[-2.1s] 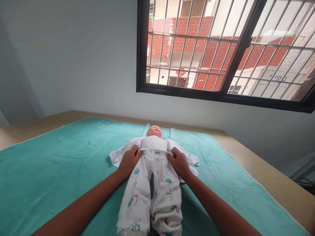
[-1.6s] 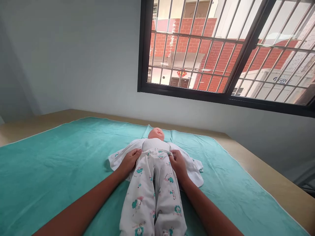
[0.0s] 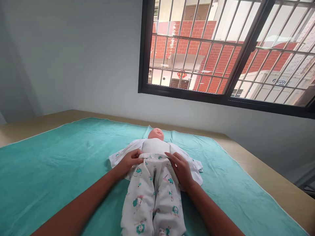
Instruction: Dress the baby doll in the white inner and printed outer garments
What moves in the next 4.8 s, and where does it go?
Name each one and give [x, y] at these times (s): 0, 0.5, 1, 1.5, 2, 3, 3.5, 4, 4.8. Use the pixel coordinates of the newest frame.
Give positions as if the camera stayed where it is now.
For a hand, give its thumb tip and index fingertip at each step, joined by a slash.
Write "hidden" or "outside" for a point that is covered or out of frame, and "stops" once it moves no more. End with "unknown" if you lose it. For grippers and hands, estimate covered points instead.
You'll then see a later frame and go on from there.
white printed baby pants: [154, 189] [154, 190] [155, 192] [155, 191] [155, 189] [157, 181] [156, 181] stops
left hand: [144, 160]/[143, 159] [147, 160]/[148, 158] [155, 167]/[156, 164] [142, 160]/[139, 163] [142, 155]/[141, 155] [146, 145]/[143, 154] [149, 149]/[152, 156] [148, 148]/[152, 153] [146, 149]/[145, 153]
right hand: [170, 160]/[165, 153] [169, 157]/[166, 157] [170, 156]/[168, 156] [168, 159]/[172, 163] [172, 162]/[171, 157] unknown

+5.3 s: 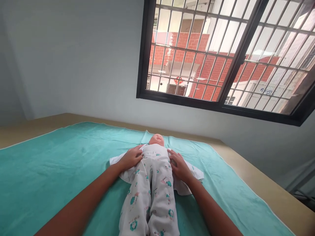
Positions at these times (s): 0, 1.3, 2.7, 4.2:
white printed baby pants: [152, 187] [153, 187] [154, 198] [152, 198]
left hand: [144, 155]/[143, 159] [145, 149]/[146, 151] outside outside
right hand: [171, 161]/[169, 162] [171, 154]/[170, 157] outside outside

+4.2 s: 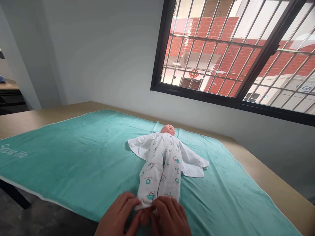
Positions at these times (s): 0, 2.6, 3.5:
white printed baby pants: [162, 167] [163, 170] [164, 158]
left hand: [140, 211]/[142, 203] [135, 190]/[144, 182] [156, 142]/[157, 141]
right hand: [157, 212]/[152, 207] [170, 182]/[165, 180] [176, 141]/[178, 144]

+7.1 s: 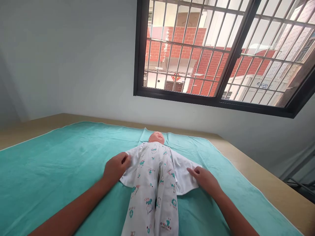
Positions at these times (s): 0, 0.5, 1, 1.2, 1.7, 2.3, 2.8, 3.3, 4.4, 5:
white printed baby shirt: [157, 166] [153, 162] [148, 161] [149, 162] [151, 165] [154, 165] [152, 165] [155, 165] stops
left hand: [129, 156]/[126, 163] [125, 155]/[126, 154] [129, 156]/[128, 155] [133, 160]/[130, 163] [133, 153]/[137, 147] [152, 148]/[152, 151] [155, 146]/[162, 143] [161, 157]/[160, 146] [155, 144]/[156, 145] [157, 142]/[157, 144]
right hand: [189, 169]/[197, 178] [190, 153]/[186, 155] [160, 184]/[157, 173] [165, 186]/[160, 185] [158, 189]/[156, 194] [160, 187]/[158, 194] [159, 188]/[157, 194] [164, 148]/[165, 152] [160, 142]/[160, 146] [159, 140]/[160, 145]

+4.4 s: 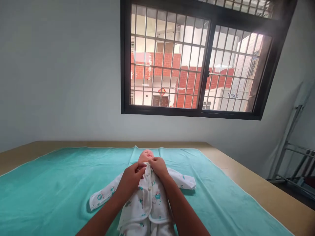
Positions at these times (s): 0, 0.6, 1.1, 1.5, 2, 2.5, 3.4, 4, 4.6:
left hand: [146, 165]/[147, 165] [148, 161]/[148, 163] [150, 159]/[149, 161] [151, 160]/[148, 161] [150, 161]/[148, 162] [151, 162]/[149, 157] [148, 165]/[148, 155] [149, 164]/[148, 162] [147, 165]/[149, 163]

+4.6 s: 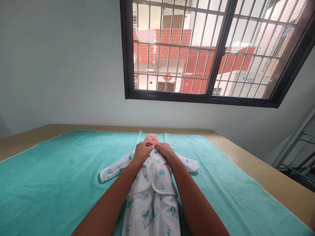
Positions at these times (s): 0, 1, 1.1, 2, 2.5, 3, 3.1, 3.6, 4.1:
left hand: [151, 148]/[153, 146] [148, 156]/[149, 157] [148, 156]/[149, 158] [152, 155]/[154, 156] [156, 153]/[156, 154] [155, 154]/[156, 153] [156, 153]/[156, 154] [154, 156]/[158, 149] [153, 158]/[159, 152]
right hand: [155, 147]/[159, 149] [151, 161]/[153, 161] [151, 161]/[152, 162] [157, 154]/[157, 157] [158, 155]/[159, 157] [158, 155]/[158, 157] [158, 157]/[158, 157] [155, 161]/[156, 156] [156, 155]/[156, 156]

